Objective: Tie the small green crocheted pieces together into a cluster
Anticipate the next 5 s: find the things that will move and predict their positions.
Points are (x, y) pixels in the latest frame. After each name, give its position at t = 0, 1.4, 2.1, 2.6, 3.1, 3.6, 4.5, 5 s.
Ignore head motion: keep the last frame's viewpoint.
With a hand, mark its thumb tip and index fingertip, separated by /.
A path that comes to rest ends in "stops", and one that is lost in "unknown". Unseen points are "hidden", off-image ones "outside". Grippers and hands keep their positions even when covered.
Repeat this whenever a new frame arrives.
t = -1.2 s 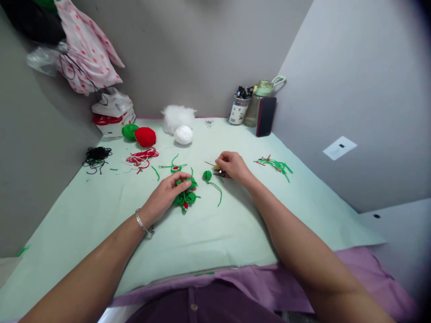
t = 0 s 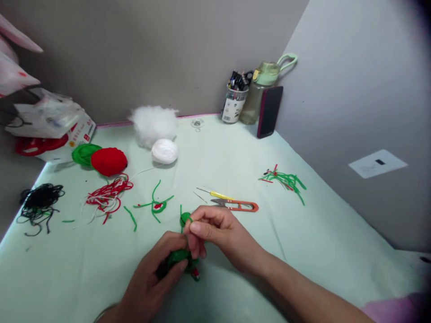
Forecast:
green and red crocheted cluster: (183, 262) (170, 261) (171, 263) (160, 276) (160, 276) (166, 272) outside (160, 230)
small green crocheted ball: (186, 219) (186, 219) (186, 219) (186, 219) (184, 219) (201, 222) stops
orange thread snips: (237, 205) (180, 283) outside (227, 256) (245, 272) stops
green yarn scrap: hidden hidden (158, 225) (123, 214) (112, 229) stops
left hand: (184, 257)/(193, 256) (162, 246)/(164, 240) (162, 248)/(174, 242) (129, 236)/(138, 232) (127, 233)/(129, 209) (168, 278)/(169, 266) (85, 286)/(118, 248) (138, 232)/(163, 224)
right hand: (187, 226)/(186, 236) (194, 255)/(198, 250) (179, 262)/(192, 261) (219, 217)/(223, 216) (194, 232)/(192, 237) (212, 204)/(199, 194) unknown

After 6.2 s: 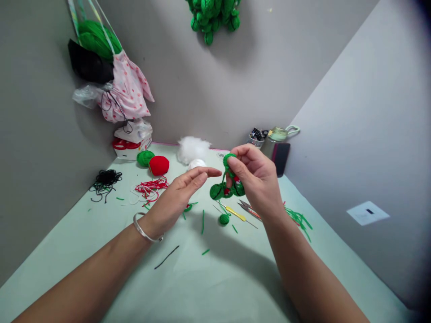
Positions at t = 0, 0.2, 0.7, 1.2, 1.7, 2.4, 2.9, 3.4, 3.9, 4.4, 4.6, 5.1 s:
green and red crocheted cluster: (227, 181) (219, 191) (204, 233) (203, 237) (200, 243) stops
small red, white and green crocheted piece: (189, 206) (189, 206) (189, 206) (189, 206) (189, 206) (189, 206) (181, 197) (180, 198) (194, 196) (209, 195) (219, 199) (238, 218)
green yarn scrap: (166, 208) (166, 208) (166, 208) (166, 208) (166, 208) (166, 208) (166, 208) (166, 208) (166, 208) (178, 217) (186, 208) (218, 214)
green yarn scrap: (156, 211) (156, 211) (156, 211) (156, 211) (156, 211) (156, 211) (156, 211) (156, 211) (156, 211) (184, 217) (185, 217) (219, 217)
left hand: (210, 173)/(221, 172) (217, 186)/(224, 187) (205, 216)/(211, 222) (203, 225)/(208, 221) (205, 236)/(209, 230) (182, 201)/(188, 202) (184, 187)/(182, 188) (171, 185)/(165, 185) (160, 182)/(155, 186) (172, 211)/(169, 215) (181, 206)/(185, 203) (211, 214)/(209, 216)
right hand: (228, 157)/(231, 162) (224, 159)/(228, 166) (219, 203)/(218, 209) (238, 210)/(240, 216) (241, 203)/(240, 209) (224, 209)/(222, 214) (219, 202)/(215, 199) (198, 205)/(200, 206) (178, 199)/(175, 202) (217, 185)/(221, 185) (224, 189)/(228, 189) (245, 205)/(246, 208)

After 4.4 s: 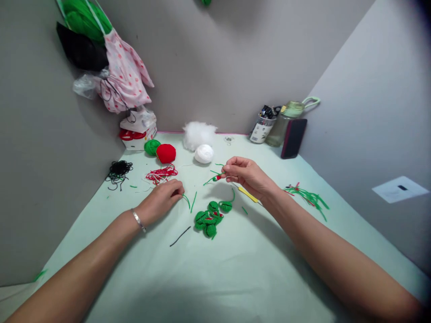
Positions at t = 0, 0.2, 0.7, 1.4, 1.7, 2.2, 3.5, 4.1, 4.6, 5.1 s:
small red, white and green crocheted piece: (217, 178) (227, 181) (247, 199) (240, 221) (238, 221) (220, 226) hidden (197, 200) (199, 197) (200, 194)
green yarn scrap: (188, 201) (195, 193) (226, 196) (289, 212) stops
green yarn scrap: (194, 201) (195, 201) (228, 199) (284, 214) stops
left hand: (182, 196)/(180, 199) (190, 191)/(194, 188) (219, 197)/(217, 199) (273, 163)/(279, 150) (233, 196)/(231, 204) (216, 211)/(219, 225) (204, 209)/(214, 203) (203, 210)/(214, 203) (206, 210)/(212, 207) (204, 209)/(213, 208)
right hand: (224, 168)/(229, 169) (232, 171)/(237, 172) (254, 186)/(255, 189) (240, 210)/(243, 209) (238, 211)/(242, 210) (222, 221)/(227, 218) (214, 211)/(213, 216) (214, 213)/(210, 217) stops

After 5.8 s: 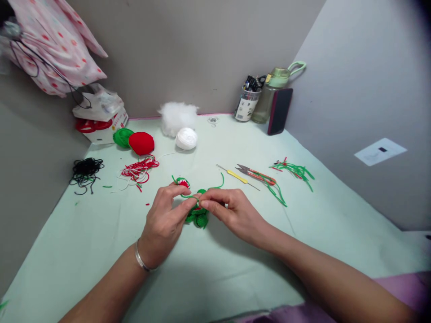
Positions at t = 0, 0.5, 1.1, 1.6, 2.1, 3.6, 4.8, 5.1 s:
small red, white and green crocheted piece: (182, 184) (186, 181) (185, 183) (190, 186) (187, 187) (189, 190) stops
left hand: (190, 203)/(199, 200) (189, 205)/(203, 198) (192, 203)/(200, 200) (194, 206)/(211, 201) (194, 195)/(202, 191) (191, 205)/(205, 197) (192, 203)/(206, 189) (192, 204)/(205, 191)
right hand: (202, 203)/(195, 211) (203, 201)/(198, 210) (203, 198)/(204, 207) (204, 196)/(202, 201) (204, 202)/(203, 209) (202, 203)/(203, 217) (204, 200)/(201, 208) (203, 201)/(200, 210)

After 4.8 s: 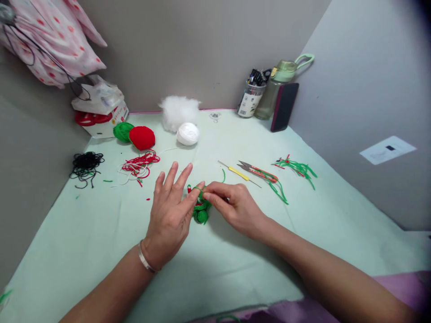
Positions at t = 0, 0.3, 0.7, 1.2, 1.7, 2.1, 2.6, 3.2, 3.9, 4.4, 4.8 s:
small red, white and green crocheted piece: (190, 189) (192, 187) (197, 194) (200, 192) (198, 191) (198, 191) (199, 192) (198, 181) (192, 195) (193, 196) (197, 195)
left hand: (194, 199)/(207, 185) (194, 200)/(207, 187) (193, 202)/(204, 196) (193, 201)/(203, 194) (193, 195)/(192, 195) (194, 193)/(193, 198) (193, 194)/(191, 199) (188, 194)/(184, 200) (197, 196)/(194, 184) (198, 198)/(197, 191) (197, 195)/(194, 185)
right hand: (206, 196)/(202, 204) (204, 197)/(201, 206) (204, 197)/(202, 206) (203, 193)/(204, 202) (200, 197)/(200, 201) (201, 196)/(204, 203) (204, 195)/(207, 207) (207, 192)/(202, 193) (208, 192)/(208, 197) (209, 190)/(211, 196) (212, 189)/(215, 191)

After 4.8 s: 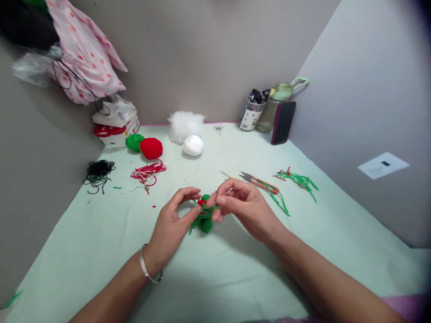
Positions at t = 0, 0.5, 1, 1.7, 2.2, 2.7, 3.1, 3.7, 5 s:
green and red crocheted cluster: (204, 220) (207, 215) (213, 222) (196, 211) (197, 211) (197, 208) (199, 208) (202, 206) (203, 217)
small red, white and green crocheted piece: (202, 203) (234, 195) (245, 208) (229, 213) (222, 217) (221, 212) (221, 212) (223, 211) (219, 220)
left hand: (202, 204)/(199, 193) (204, 208)/(210, 204) (211, 216)/(213, 221) (201, 203)/(196, 208) (205, 204)/(203, 205) (195, 195)/(200, 187) (194, 195)/(199, 186) (198, 197)/(200, 184) (206, 206)/(210, 194)
right hand: (216, 198)/(219, 200) (241, 177)/(238, 180) (234, 177)/(231, 180) (223, 190)/(223, 191) (217, 196)/(218, 198) (222, 188)/(222, 192) (221, 188)/(222, 193) (223, 187)/(225, 190) (213, 196)/(215, 200)

